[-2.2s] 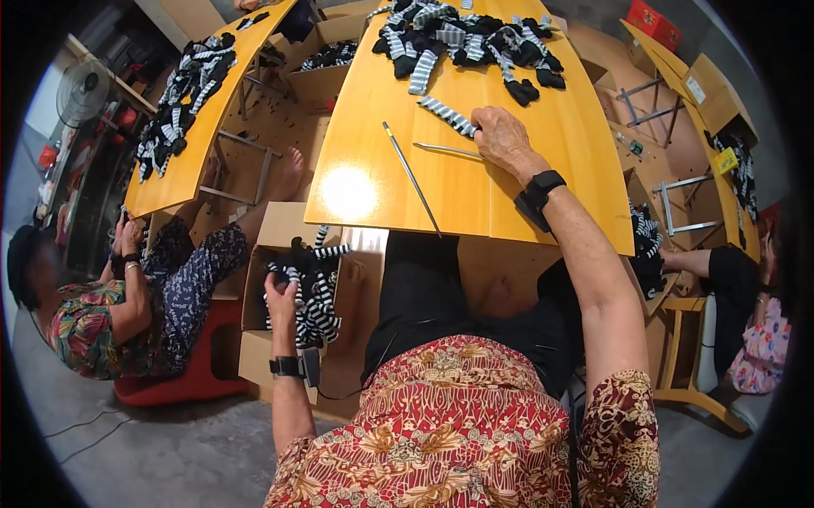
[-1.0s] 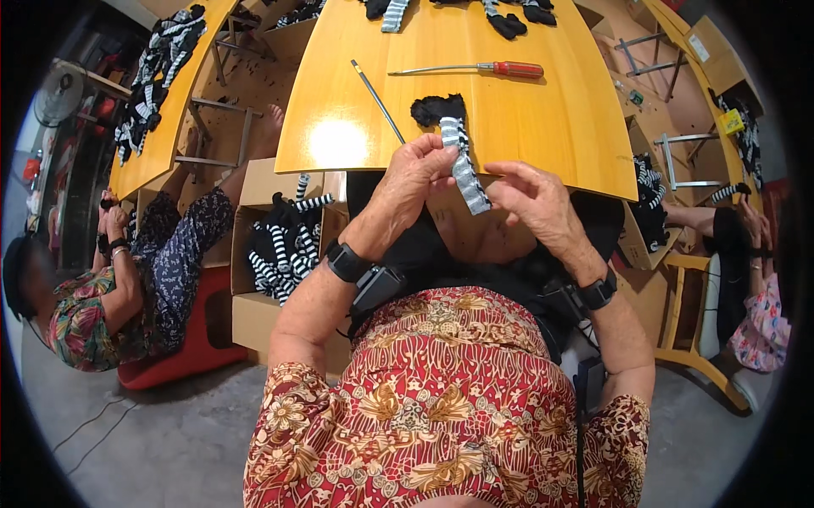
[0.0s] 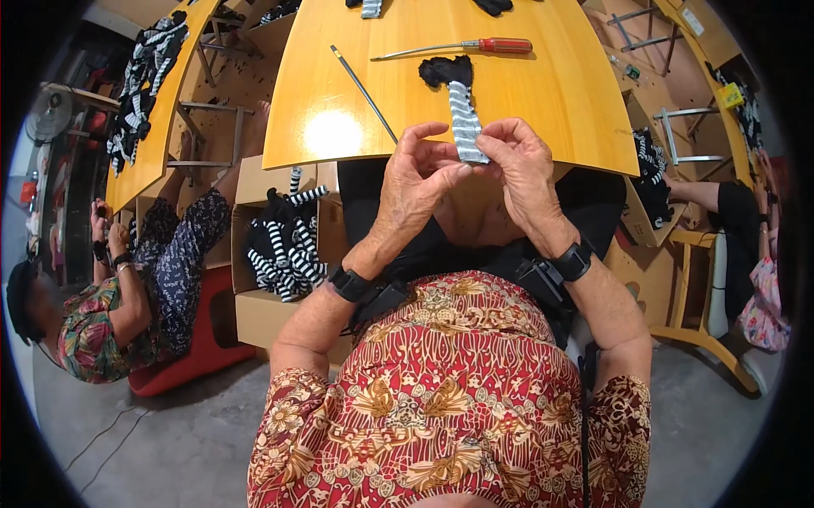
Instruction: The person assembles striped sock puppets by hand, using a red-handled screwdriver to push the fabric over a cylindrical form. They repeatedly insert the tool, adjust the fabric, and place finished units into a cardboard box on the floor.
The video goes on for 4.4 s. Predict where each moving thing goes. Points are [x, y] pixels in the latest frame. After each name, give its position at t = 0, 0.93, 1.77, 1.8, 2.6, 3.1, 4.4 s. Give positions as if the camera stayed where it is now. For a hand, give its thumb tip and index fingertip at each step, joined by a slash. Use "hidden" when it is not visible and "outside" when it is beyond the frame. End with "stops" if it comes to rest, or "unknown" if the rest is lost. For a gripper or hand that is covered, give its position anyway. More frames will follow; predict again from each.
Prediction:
left hand: [462, 161]/[447, 132] [460, 152]/[456, 141] [458, 153]/[456, 143] [458, 153]/[456, 144] [448, 144]/[452, 144] stops
right hand: [484, 136]/[487, 132] [475, 139]/[478, 135] [476, 140]/[479, 135] [476, 141]/[479, 135] [468, 151]/[472, 140] [458, 144]/[464, 136] [458, 147]/[468, 148]

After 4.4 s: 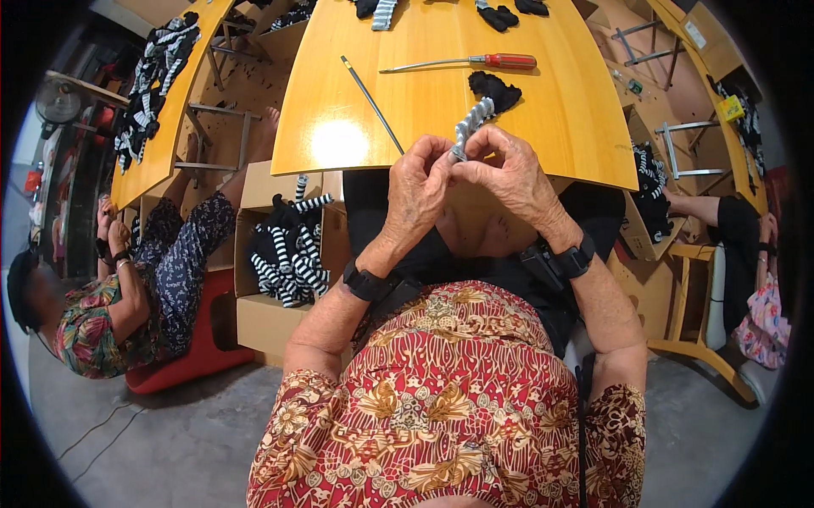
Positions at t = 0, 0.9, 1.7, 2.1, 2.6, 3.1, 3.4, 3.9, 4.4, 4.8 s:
black and white striped sock piece: [480, 114] [479, 114] [485, 120] [484, 131] [499, 124] [498, 114] [498, 121] [504, 139] [505, 145] [489, 142]
left hand: [454, 154]/[455, 154] [470, 154]/[460, 150] [462, 151]/[466, 152] [473, 153]/[473, 151] [464, 157]/[467, 151] [480, 155]/[483, 148] [486, 165]/[486, 157] [502, 165]/[500, 166] [480, 148]/[481, 152] [484, 144]/[482, 144]
right hand: [463, 161]/[473, 162] [491, 155]/[491, 147] [490, 156]/[497, 155] [496, 151]/[499, 154] [482, 167]/[487, 168] [496, 161]/[504, 144] [508, 170]/[505, 150] [524, 155]/[516, 154] [515, 164]/[511, 163] [523, 146]/[517, 142]

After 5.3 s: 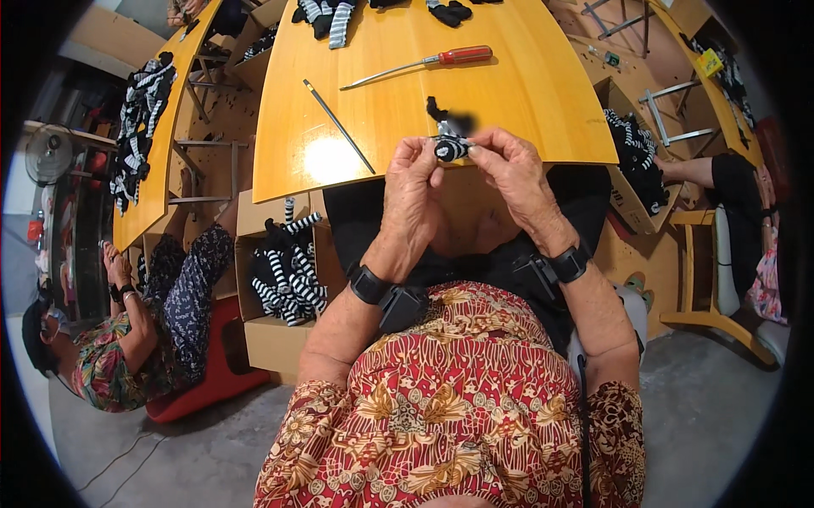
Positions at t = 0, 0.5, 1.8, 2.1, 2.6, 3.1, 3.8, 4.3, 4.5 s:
black and white striped sock piece: [449, 136] [453, 144] [463, 148] [451, 147] [459, 161] [454, 154] [452, 160] [449, 159] [448, 148]
left hand: [437, 145]/[431, 142] [444, 148]/[444, 146] [455, 151]/[452, 152] [446, 146]/[440, 143] [448, 155]/[448, 154] [442, 145]/[438, 142] [448, 152]/[443, 147] [445, 152]/[437, 144] [436, 141]/[426, 136]

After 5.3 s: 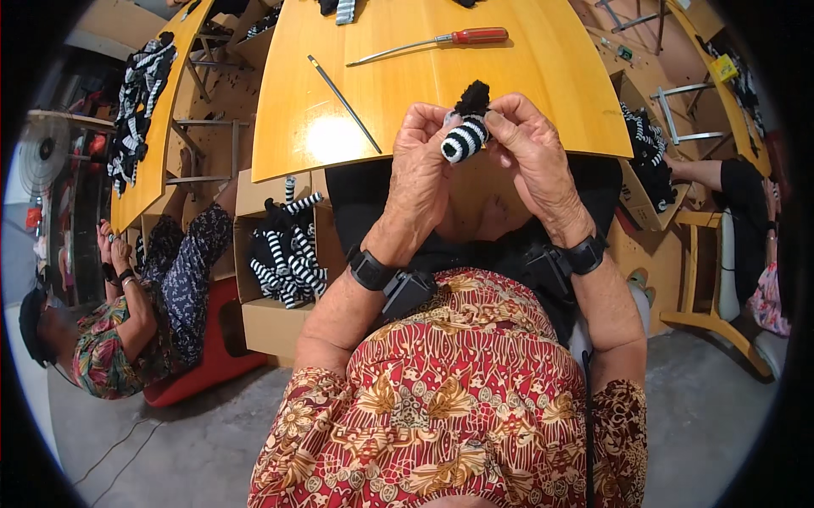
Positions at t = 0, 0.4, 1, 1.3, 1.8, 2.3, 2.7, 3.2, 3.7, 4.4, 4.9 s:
black and white striped sock piece: [467, 130] [493, 148] [483, 146] [491, 166] [476, 136] [474, 137] [486, 134] [490, 111] [449, 118] [464, 100] [472, 107]
left hand: [453, 114]/[448, 114] [479, 136]/[482, 132] [468, 126]/[473, 120] [480, 152]/[490, 153] [458, 124]/[465, 125] [453, 124]/[457, 131] [454, 122]/[454, 102] [448, 121]/[453, 105] [434, 110]/[441, 107] [434, 103]/[436, 100] [472, 134]/[457, 108]
right hand: [492, 116]/[487, 117] [492, 111]/[489, 116] [492, 110]/[491, 118] [484, 122]/[482, 126] [485, 106]/[488, 115] [472, 114]/[471, 124] [466, 124]/[468, 123] [480, 110]/[483, 98] [459, 137]/[463, 110] [481, 122]/[487, 120] [479, 132]/[484, 133]

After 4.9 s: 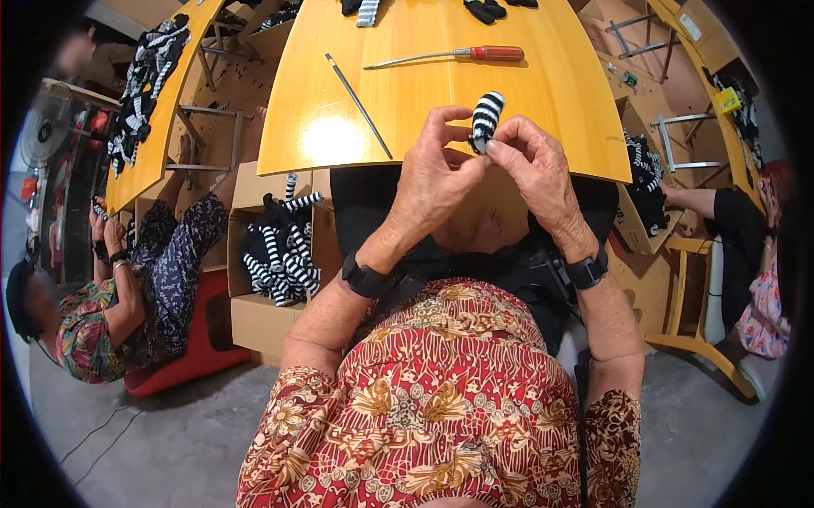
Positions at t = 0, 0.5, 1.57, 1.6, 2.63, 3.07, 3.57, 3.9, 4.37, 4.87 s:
black and white striped sock piece: [486, 122] [481, 129] [457, 137] [457, 139] [401, 139] [384, 122] [391, 118] [392, 123] [394, 106] [402, 101]
red-handled screwdriver: [449, 53] [449, 53] [449, 53] [449, 53] [456, 76] [506, 110] [483, 190] [480, 195] [470, 181] [461, 165]
left hand: [484, 149]/[471, 121] [468, 146]/[466, 121] [460, 162]/[465, 156] [462, 166]/[467, 160] [382, 105]/[401, 101] [358, 96]/[377, 92] [362, 91]/[376, 88] [375, 91]/[380, 83] [398, 79]/[392, 66] [431, 91]/[435, 82]
right hand: [491, 147]/[495, 149] [489, 156]/[497, 158] [480, 151]/[469, 122] [481, 151]/[469, 124] [481, 76]/[478, 61] [534, 148]/[521, 119] [514, 223]/[501, 186] [507, 228]/[496, 191] [493, 220]/[485, 181] [472, 205]/[469, 173]

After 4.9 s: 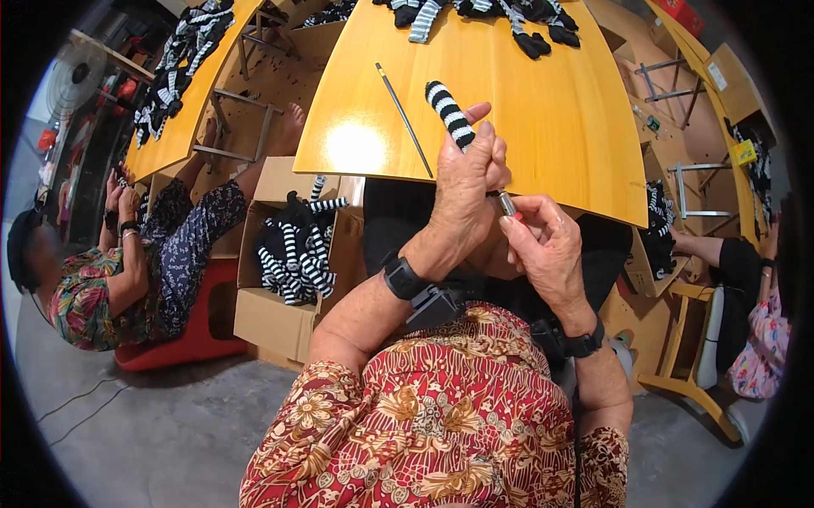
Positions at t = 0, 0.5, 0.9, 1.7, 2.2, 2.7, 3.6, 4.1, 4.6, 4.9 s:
black and white striped sock piece: [455, 123] [443, 135] [461, 137] [453, 105] [429, 109] [445, 120] [421, 125] [429, 116] [428, 123] [434, 123]
red-handled screwdriver: [499, 193] [505, 199] [498, 192] [489, 166] [499, 182] [510, 179] [484, 184] [488, 185] [492, 182] [493, 179]
left hand: [485, 120]/[487, 110] [390, 81]/[427, 72] [416, 73]/[449, 69] [410, 56]/[442, 52] [386, 63]/[426, 53] [385, 60]/[460, 27] [367, 71]/[391, 56] [378, 65]/[412, 46] [374, 65]/[410, 48] [405, 67]/[411, 40]
right hand: [505, 232]/[505, 202] [538, 250]/[529, 215] [521, 243]/[522, 203] [515, 219]/[518, 180] [535, 234]/[529, 198] [552, 236]/[540, 202] [528, 244]/[523, 206] [525, 247]/[525, 212] [533, 238]/[526, 201] [532, 230]/[523, 195]

